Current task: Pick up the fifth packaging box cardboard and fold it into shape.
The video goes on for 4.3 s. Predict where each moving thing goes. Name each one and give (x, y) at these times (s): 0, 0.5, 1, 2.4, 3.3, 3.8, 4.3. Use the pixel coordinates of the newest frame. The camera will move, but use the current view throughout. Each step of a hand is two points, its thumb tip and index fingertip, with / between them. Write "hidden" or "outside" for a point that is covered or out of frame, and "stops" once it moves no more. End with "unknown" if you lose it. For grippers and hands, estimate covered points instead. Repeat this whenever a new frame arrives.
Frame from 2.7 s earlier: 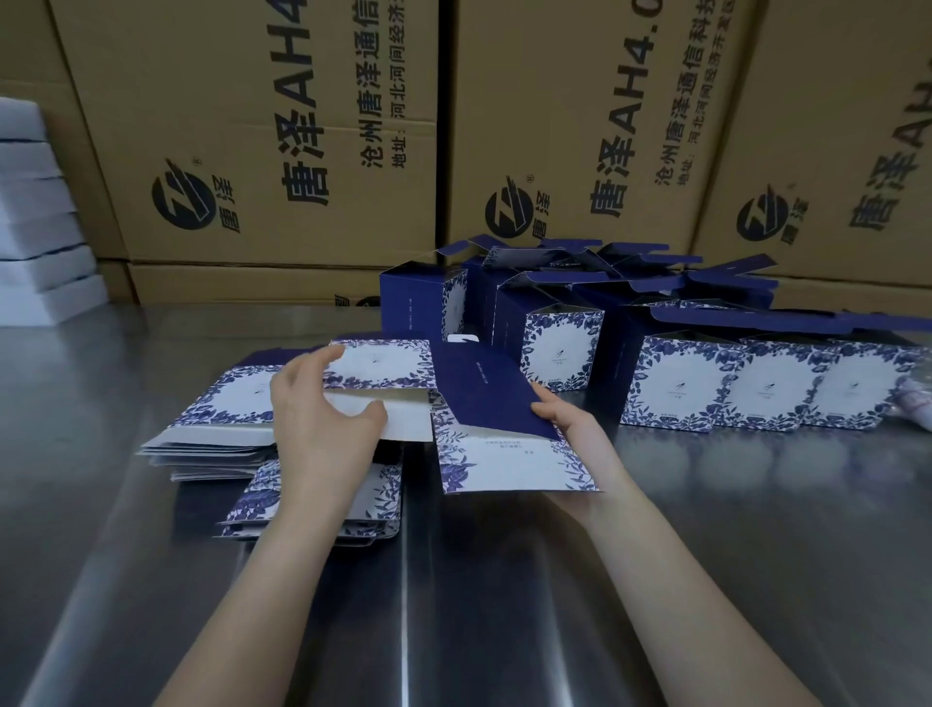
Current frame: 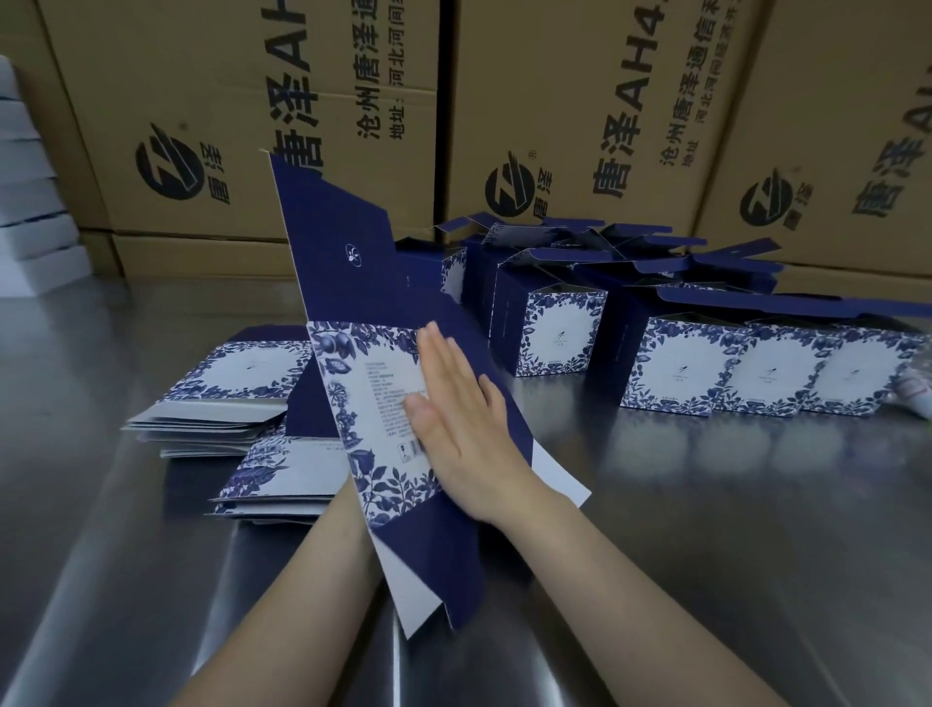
navy and white floral packaging box: (415, 408) (416, 408) (436, 366) (413, 318) (461, 319) (476, 325) (485, 331)
right hand: (413, 392)/(423, 327) (416, 392)/(413, 328) (517, 341)/(499, 313) (518, 381)/(475, 373) (527, 347)/(513, 374) (532, 344)/(545, 323) (532, 349)/(554, 308)

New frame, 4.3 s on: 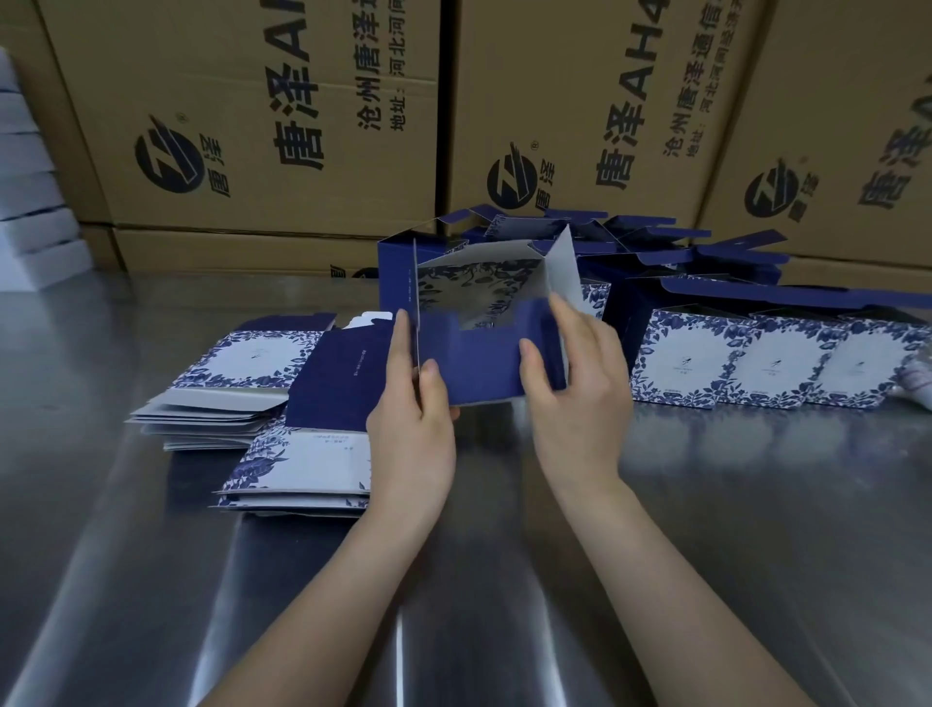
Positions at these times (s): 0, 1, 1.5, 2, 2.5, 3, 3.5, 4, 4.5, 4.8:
navy and white floral packaging box: (488, 324) (505, 340) (486, 357) (493, 360) (489, 365) (488, 370) (488, 375) (495, 376) (488, 410) (486, 413)
left hand: (426, 359)/(398, 305) (490, 384)/(479, 298) (444, 372)/(450, 304) (444, 363)/(442, 281) (422, 332)/(426, 295) (410, 338)/(420, 300) (414, 342)/(413, 274) (468, 344)/(450, 298) (448, 336)/(452, 333) (443, 337)/(451, 339)
right hand: (535, 342)/(557, 300) (567, 332)/(572, 264) (553, 332)/(553, 279) (532, 331)/(556, 281) (544, 318)/(547, 271) (542, 320)/(545, 275) (549, 322)/(551, 268) (529, 333)/(547, 280) (519, 338)/(526, 332) (516, 342)/(525, 338)

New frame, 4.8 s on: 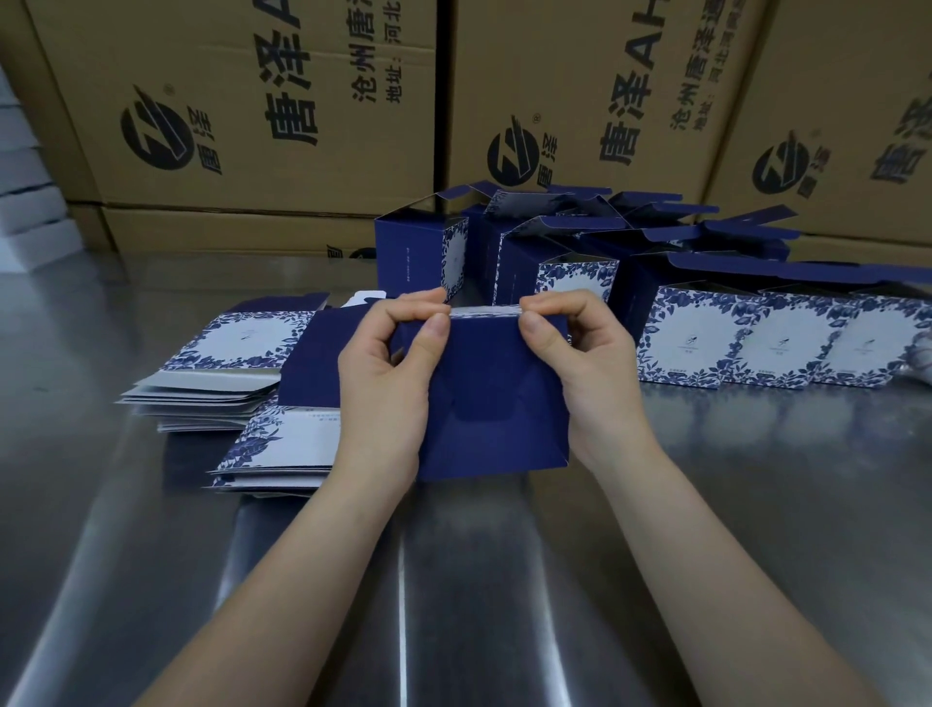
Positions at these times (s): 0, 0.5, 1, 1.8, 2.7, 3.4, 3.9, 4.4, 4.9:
navy and white floral packaging box: (488, 391) (486, 394) (486, 390) (485, 385) (487, 381) (485, 384) (487, 381) (493, 352) (506, 281)
left hand: (442, 312)/(451, 313) (472, 330)/(463, 322) (410, 305)/(448, 295) (477, 381)/(444, 282) (471, 373)/(447, 284) (470, 380)/(449, 275) (471, 369)/(447, 268) (377, 303)/(394, 262) (353, 294)/(416, 305)
right hand: (518, 318)/(528, 312) (502, 326)/(509, 320) (543, 301)/(517, 275) (476, 401)/(534, 242) (484, 373)/(509, 300) (481, 382)/(502, 297) (485, 361)/(499, 295) (494, 351)/(530, 281) (601, 285)/(561, 264)

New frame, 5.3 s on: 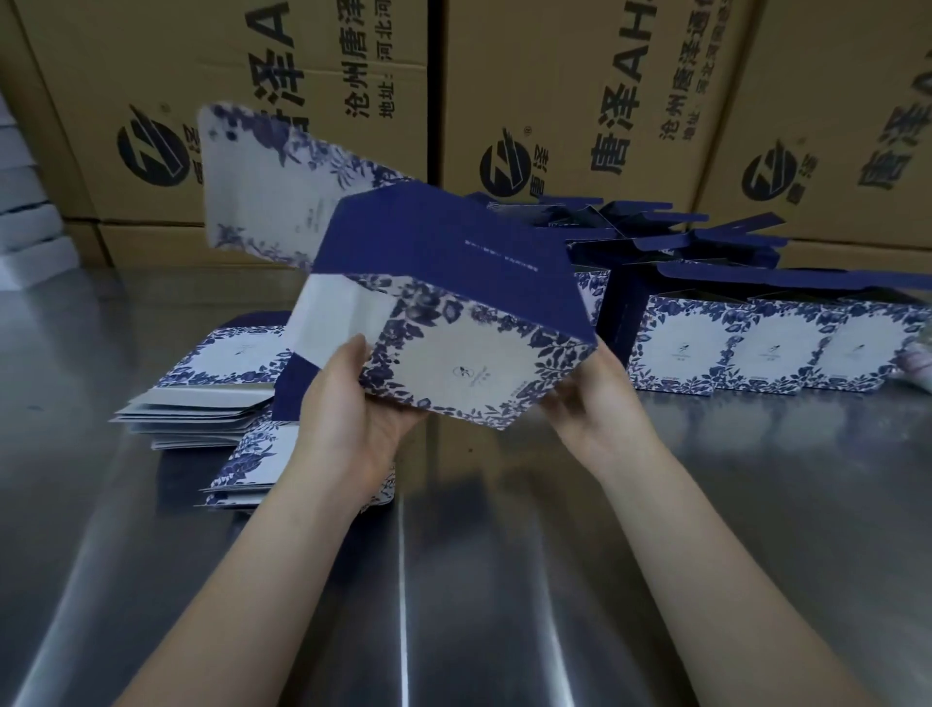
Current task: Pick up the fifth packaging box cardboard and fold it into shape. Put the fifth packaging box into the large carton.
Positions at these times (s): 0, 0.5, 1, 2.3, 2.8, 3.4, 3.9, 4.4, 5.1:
navy and white floral packaging box: (451, 306) (432, 328) (475, 343) (517, 348) (515, 360) (519, 357) (517, 357) (515, 357) (499, 362)
left hand: (367, 336)/(398, 321) (365, 337)/(358, 320) (407, 356)/(391, 299) (451, 411)/(432, 325) (450, 410)/(422, 323) (448, 407)/(422, 327) (446, 414)/(424, 329) (444, 413)/(423, 329) (435, 410)/(409, 329)
right hand: (546, 325)/(536, 313) (506, 347)/(469, 341) (561, 331)/(548, 284) (448, 403)/(456, 397) (454, 408)/(462, 411) (438, 382)/(470, 346) (449, 406)/(463, 355) (434, 411)/(454, 358) (431, 388)/(437, 396)

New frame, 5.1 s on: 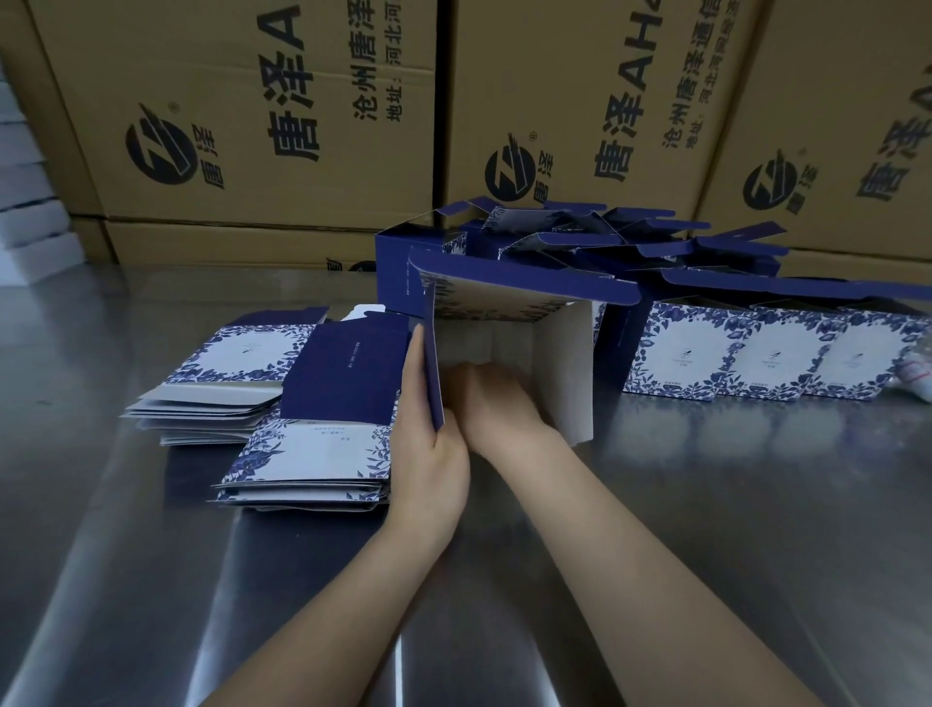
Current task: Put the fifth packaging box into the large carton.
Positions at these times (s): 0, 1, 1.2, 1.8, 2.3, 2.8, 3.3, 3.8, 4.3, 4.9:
navy and white floral packaging box: (507, 364) (499, 367) (503, 368) (505, 365) (499, 369) (491, 350) (479, 340) (492, 357) (499, 398) (494, 411)
left hand: (444, 411)/(419, 331) (443, 409)/(415, 324) (447, 411)/(419, 328) (445, 408)/(417, 332) (448, 411)/(417, 328) (435, 396)/(402, 327) (426, 381)/(395, 297) (464, 353)/(420, 290) (447, 340)/(441, 294) (438, 369)/(454, 318)
right hand: (439, 390)/(444, 397) (469, 378)/(466, 406) (463, 390)/(466, 404) (461, 382)/(462, 396) (435, 400)/(437, 421) (447, 369)/(444, 389) (636, 261)/(603, 236) (546, 328)/(538, 273) (547, 335)/(529, 291) (532, 352)/(540, 296)

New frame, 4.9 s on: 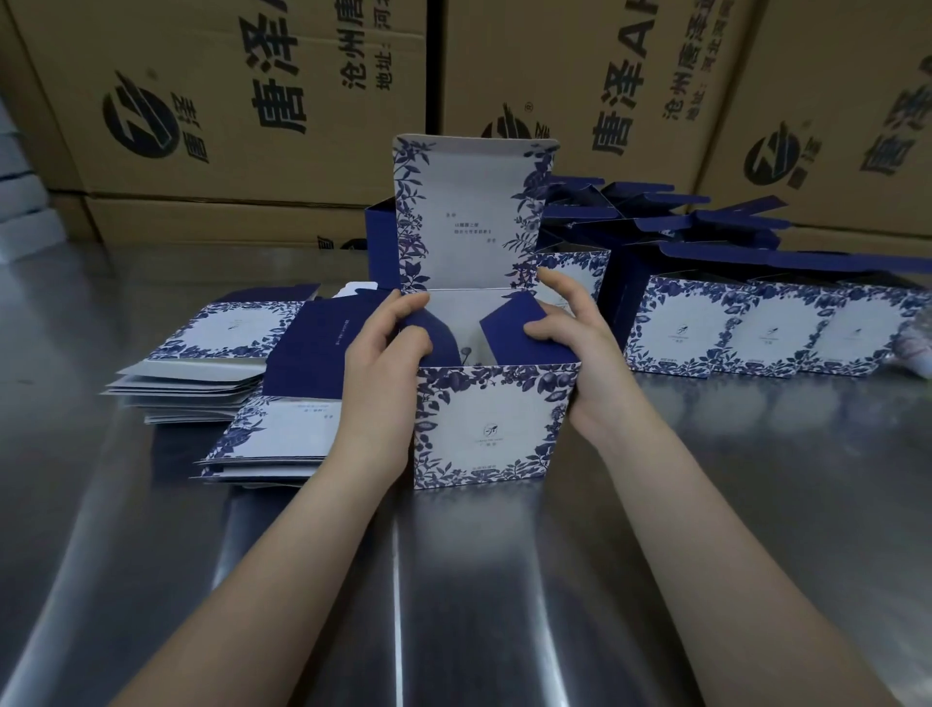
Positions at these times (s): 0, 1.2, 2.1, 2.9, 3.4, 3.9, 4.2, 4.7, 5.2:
left hand: (426, 342)/(443, 290) (425, 328)/(444, 308) (425, 333)/(439, 312) (429, 358)/(439, 335) (415, 329)/(439, 302) (409, 310)/(422, 276) (405, 310)/(392, 252) (402, 326)/(425, 300) (414, 329)/(441, 316)
right hand: (524, 326)/(532, 268) (532, 325)/(522, 314) (532, 333)/(516, 324) (534, 357)/(519, 326) (529, 339)/(507, 310) (535, 334)/(534, 269) (541, 324)/(556, 261) (559, 314)/(523, 302) (549, 327)/(528, 316)

